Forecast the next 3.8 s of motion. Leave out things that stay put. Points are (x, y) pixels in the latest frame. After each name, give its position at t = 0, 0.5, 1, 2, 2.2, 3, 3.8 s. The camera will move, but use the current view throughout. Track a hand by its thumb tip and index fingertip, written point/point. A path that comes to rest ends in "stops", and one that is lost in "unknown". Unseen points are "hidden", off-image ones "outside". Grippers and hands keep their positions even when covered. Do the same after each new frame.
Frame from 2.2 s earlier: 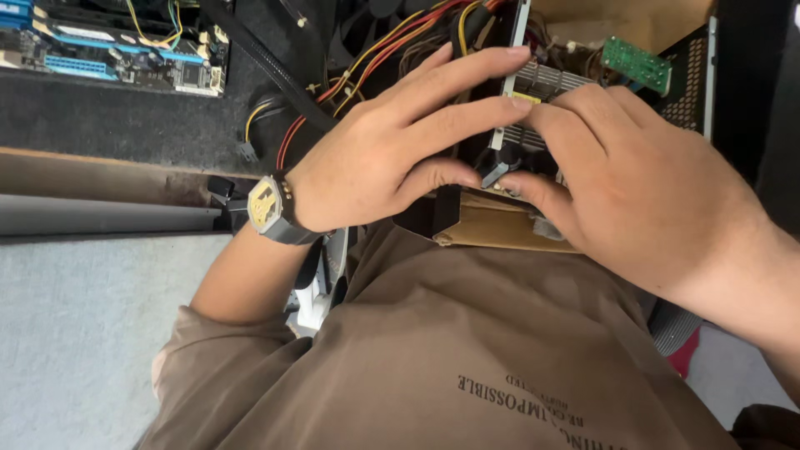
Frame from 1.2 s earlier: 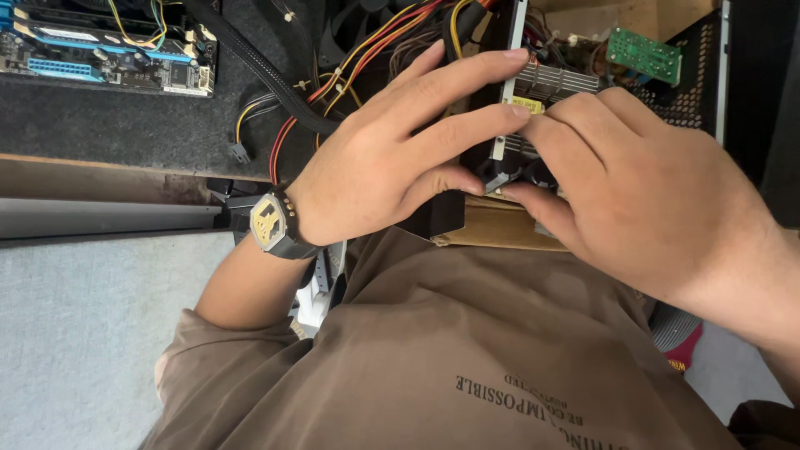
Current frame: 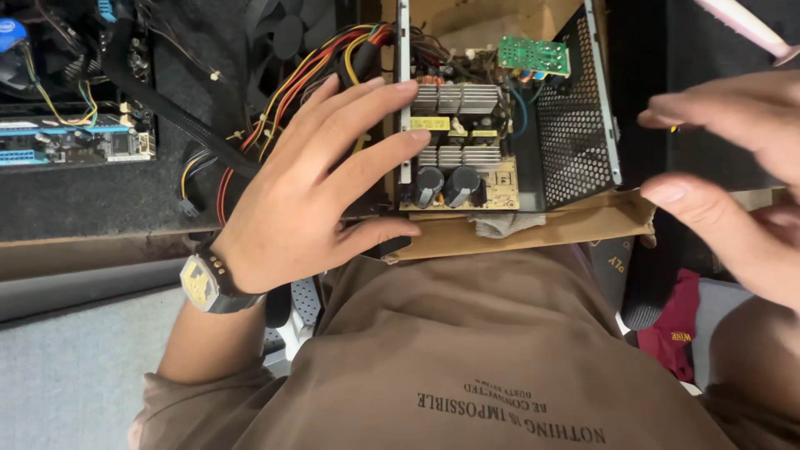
left hand: (426, 232)/(421, 145) (420, 224)/(405, 178) (378, 216)/(410, 184) (475, 224)/(499, 189) (474, 222)/(501, 187) (463, 211)/(502, 186) (448, 183)/(468, 63)
right hand: (660, 196)/(666, 105) (568, 219)/(587, 152) (575, 203)/(592, 157) (591, 202)/(585, 167) (588, 204)/(583, 169) (588, 203)/(582, 168) (581, 236)/(605, 153)

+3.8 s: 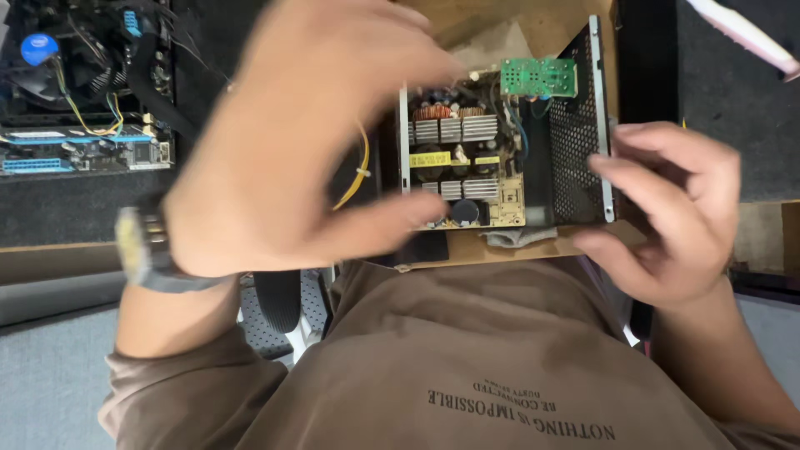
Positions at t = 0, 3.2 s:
left hand: (456, 196)/(475, 85) outside
right hand: (582, 246)/(606, 165) (708, 113)/(719, 89)

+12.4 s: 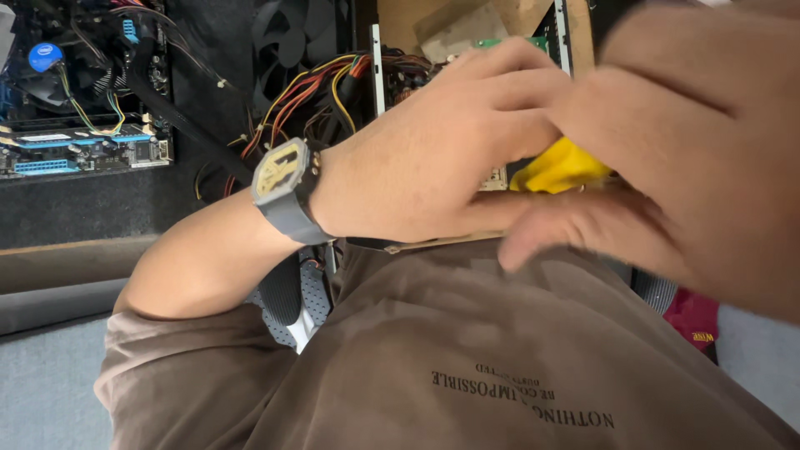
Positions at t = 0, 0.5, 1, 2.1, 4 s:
left hand: (574, 234)/(532, 176) (594, 226)/(569, 157) (568, 232)/(573, 180) (553, 228)/(551, 180) (458, 215)/(470, 72)

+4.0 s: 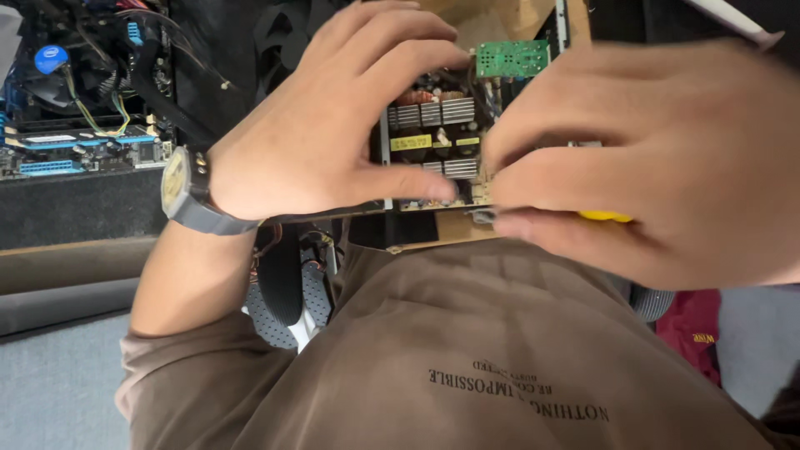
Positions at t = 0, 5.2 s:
left hand: (458, 214)/(469, 73) (448, 105)/(450, 92)

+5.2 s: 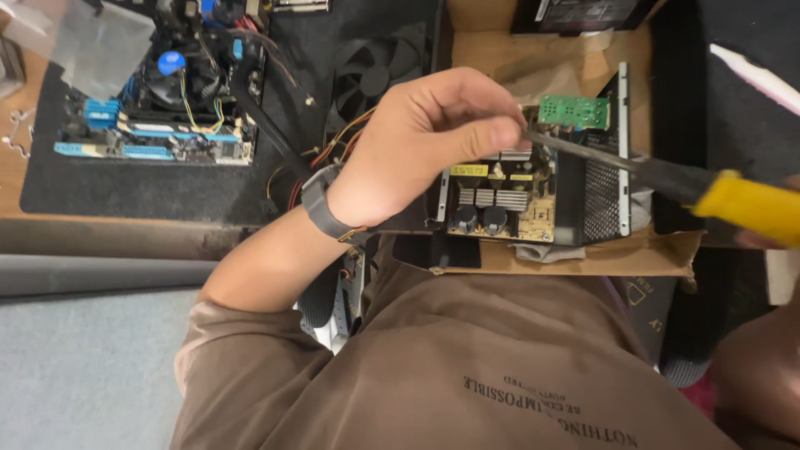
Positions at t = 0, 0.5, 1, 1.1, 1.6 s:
open computer power supply unit: (538, 162) (532, 152) (529, 150) (522, 149) (514, 142)
yellow-handled screwdriver: hidden (603, 214) (526, 224) (519, 219) (490, 214)
left hand: (516, 141)/(518, 130) (472, 202)/(463, 203) (452, 206)/(462, 210) (444, 189)/(454, 195) (435, 172)/(432, 174)

